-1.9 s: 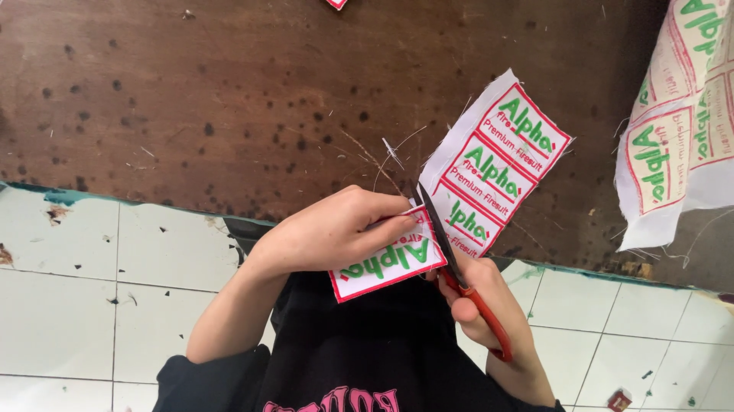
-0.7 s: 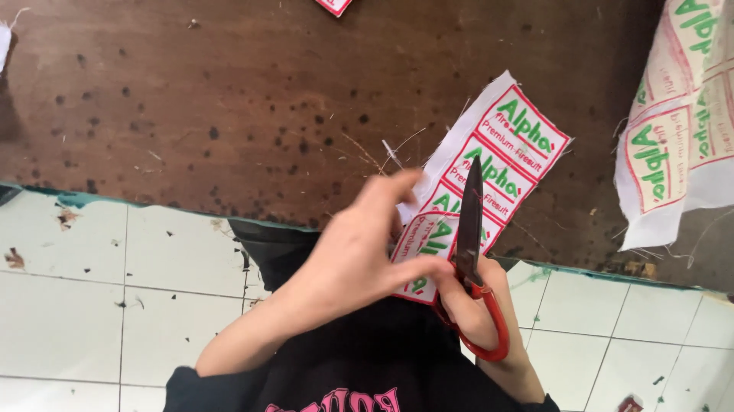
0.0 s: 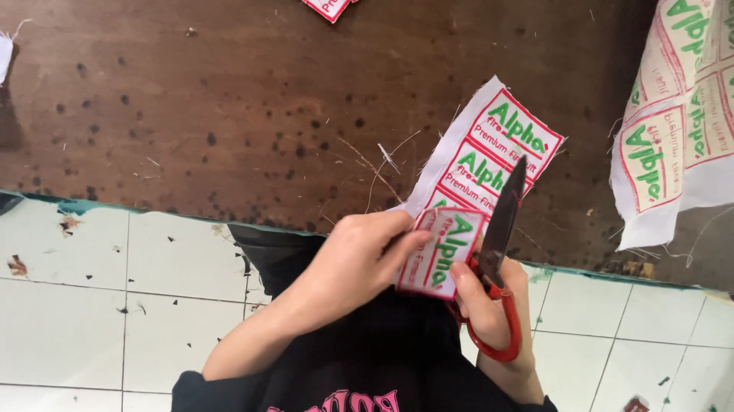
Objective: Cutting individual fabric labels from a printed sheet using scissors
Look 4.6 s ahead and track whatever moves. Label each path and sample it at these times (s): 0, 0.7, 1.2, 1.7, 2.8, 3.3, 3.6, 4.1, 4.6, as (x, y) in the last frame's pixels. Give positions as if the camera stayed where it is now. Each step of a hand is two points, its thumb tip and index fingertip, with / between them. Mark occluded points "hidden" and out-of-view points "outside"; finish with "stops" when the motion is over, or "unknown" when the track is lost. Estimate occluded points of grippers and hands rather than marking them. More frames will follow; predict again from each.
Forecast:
red-handled scissors: (489, 275) (485, 273) (481, 275) (505, 260) (474, 274) (458, 289) (463, 291) (458, 287) (455, 286)
single Alpha fabric label: (440, 254) (440, 252) (422, 250) (424, 275) (403, 192) (401, 192) (406, 195) stops
left hand: (425, 234)/(397, 248) (432, 210)/(432, 210) (428, 222)/(421, 215) (393, 282)/(406, 262) (416, 208)/(417, 241) (428, 220)/(417, 234) (428, 224)/(416, 229) (424, 221)/(427, 207) (423, 221)/(422, 213)
right hand: (457, 263)/(446, 261) (453, 265)/(444, 266) (447, 270)/(438, 261) (470, 262)/(468, 261) (446, 271)/(435, 274) (461, 326)/(424, 282) (463, 324)/(432, 283) (457, 322)/(430, 281) (463, 319)/(427, 284)

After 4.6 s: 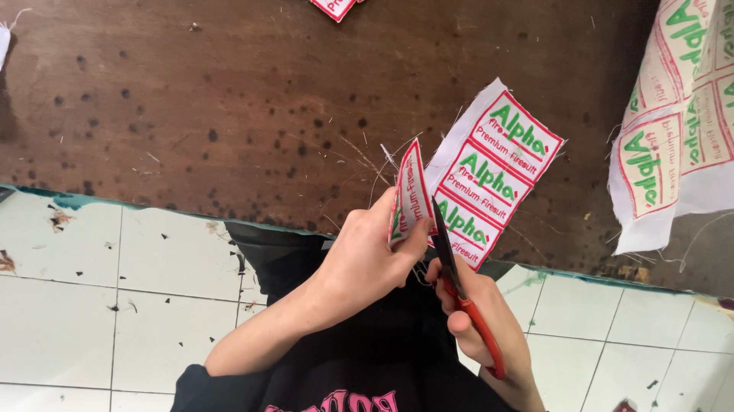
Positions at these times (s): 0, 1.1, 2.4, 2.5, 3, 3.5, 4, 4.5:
single Alpha fabric label: (411, 200) (409, 204) (403, 210) (402, 210) (407, 218) (412, 229) (408, 231) (412, 242)
left hand: (425, 222)/(424, 215) (430, 232)/(421, 240) (424, 217)/(410, 242) (425, 218)/(412, 242) (429, 229)/(419, 246) (432, 240)/(416, 255) (425, 222)/(412, 225) (431, 223)/(401, 239)

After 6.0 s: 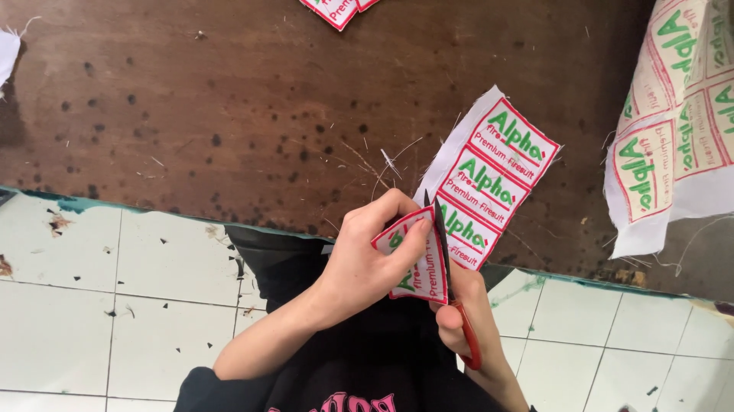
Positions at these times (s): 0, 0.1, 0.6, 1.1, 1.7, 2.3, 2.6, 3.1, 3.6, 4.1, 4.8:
red-handled scissors: (450, 286) (450, 286) (452, 286) (461, 288) (453, 288) (451, 291) (454, 284) (465, 299) (502, 296) (482, 306) (472, 294)
single Alpha fabric label: (416, 256) (417, 256) (418, 266) (412, 249) (411, 217) (412, 224) (408, 217) (372, 11) (376, 19) stops
strip of printed Alpha labels: (481, 181) (481, 181) (481, 181) (481, 181) (481, 181) (481, 181) (481, 181) (481, 181) (487, 177) (472, 172) (457, 160)
left hand: (427, 220)/(410, 238) (426, 222)/(409, 239) (432, 233)/(415, 247) (423, 218)/(417, 227) (430, 229)/(411, 253) (426, 236)/(431, 228) (423, 226)/(426, 218) (403, 22)/outside (424, 200)/(412, 197) (398, 144)/(402, 146) (453, 270)/(430, 300)
right hand: (453, 317)/(407, 277) (452, 319)/(407, 276) (461, 323)/(412, 283) (437, 292)/(427, 297) (465, 319)/(417, 288) (459, 322)/(426, 295) (468, 316)/(424, 289) (487, 328)/(429, 299) (525, 316)/(463, 289) (520, 333)/(454, 329) (507, 314)/(440, 313)

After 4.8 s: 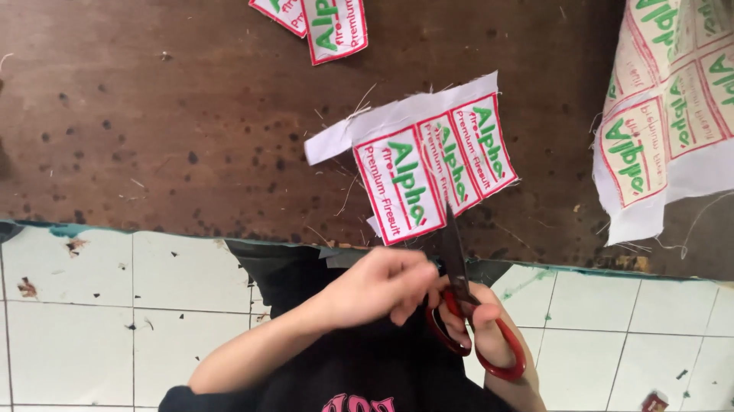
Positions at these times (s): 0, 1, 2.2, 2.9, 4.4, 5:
red-handled scissors: (461, 292) (451, 292) (445, 284) stops
strip of printed Alpha labels: (429, 158) (427, 168) (427, 171) (438, 185) (441, 189) (441, 200)
left hand: (436, 270)/(416, 302) (422, 230)/(417, 246) (425, 235)/(416, 256) (423, 225)/(421, 235) (426, 236)/(419, 248) (415, 204)/(419, 207)
right hand: (494, 311)/(433, 313) (470, 319)/(419, 297) (461, 308)/(418, 295) (466, 315)/(409, 289) (464, 305)/(427, 302) (455, 316)/(404, 289)

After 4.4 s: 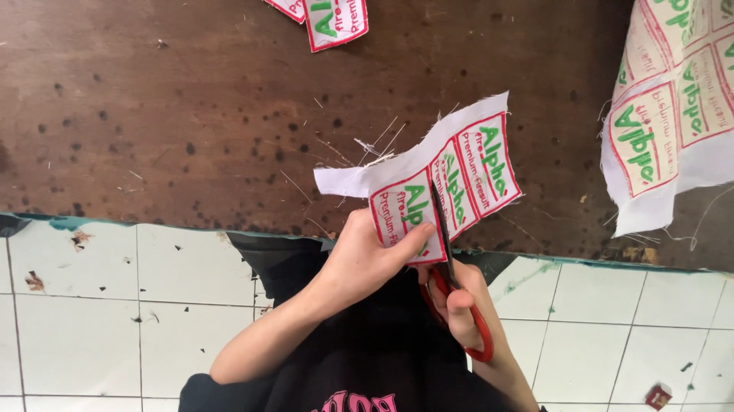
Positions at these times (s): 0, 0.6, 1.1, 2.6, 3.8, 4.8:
red-handled scissors: (448, 272) (444, 275) (440, 269) (439, 262) (468, 268) (452, 285)
strip of printed Alpha labels: (443, 180) (442, 191) (435, 185) (453, 178) (442, 149) (442, 149)
single Alpha fabric label: hidden hidden hidden (401, 251) (377, 288) (347, 213)
left hand: (427, 228)/(420, 240) (415, 196)/(420, 198) (409, 189)/(409, 191) (417, 208)/(401, 219) (399, 272)/(405, 252) (388, 204)/(398, 234)
right hand: (466, 298)/(428, 294) (456, 309)/(405, 281) (447, 298)/(399, 265) (455, 298)/(395, 243) (432, 272)/(427, 247) (468, 304)/(414, 266)

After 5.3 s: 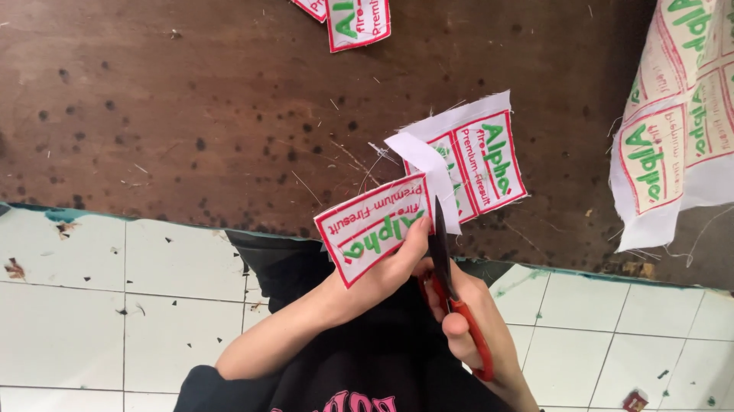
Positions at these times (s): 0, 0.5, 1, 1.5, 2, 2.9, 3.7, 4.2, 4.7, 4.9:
red-handled scissors: (448, 288) (448, 288) (444, 283) (447, 279) (450, 281) (450, 277) (472, 276) (463, 276) (448, 300) (448, 299)
single Alpha fabric label: (376, 227) (376, 231) (375, 236) (380, 233) (383, 246) (390, 254) (389, 252) (385, 228) (381, 209) (383, 208)
white fabric offcut: (434, 172) (430, 172) (428, 175) (440, 172) (442, 185) (448, 187) (426, 181) stops
left hand: (430, 223)/(440, 227) (430, 225)/(438, 238) (433, 232)/(412, 258) (430, 227)/(432, 238) (434, 236)/(416, 259) (441, 249)/(429, 272) (433, 256)/(448, 254) (410, 231)/(412, 249) (406, 229)/(394, 244) (407, 227)/(394, 243)
right hand: (458, 321)/(407, 280) (456, 319)/(420, 290) (451, 318)/(402, 256) (451, 312)/(414, 278) (456, 319)/(403, 271) (470, 315)/(424, 293) (440, 274)/(432, 259) (456, 288)/(426, 274) (470, 338)/(413, 299) (465, 336)/(420, 303)

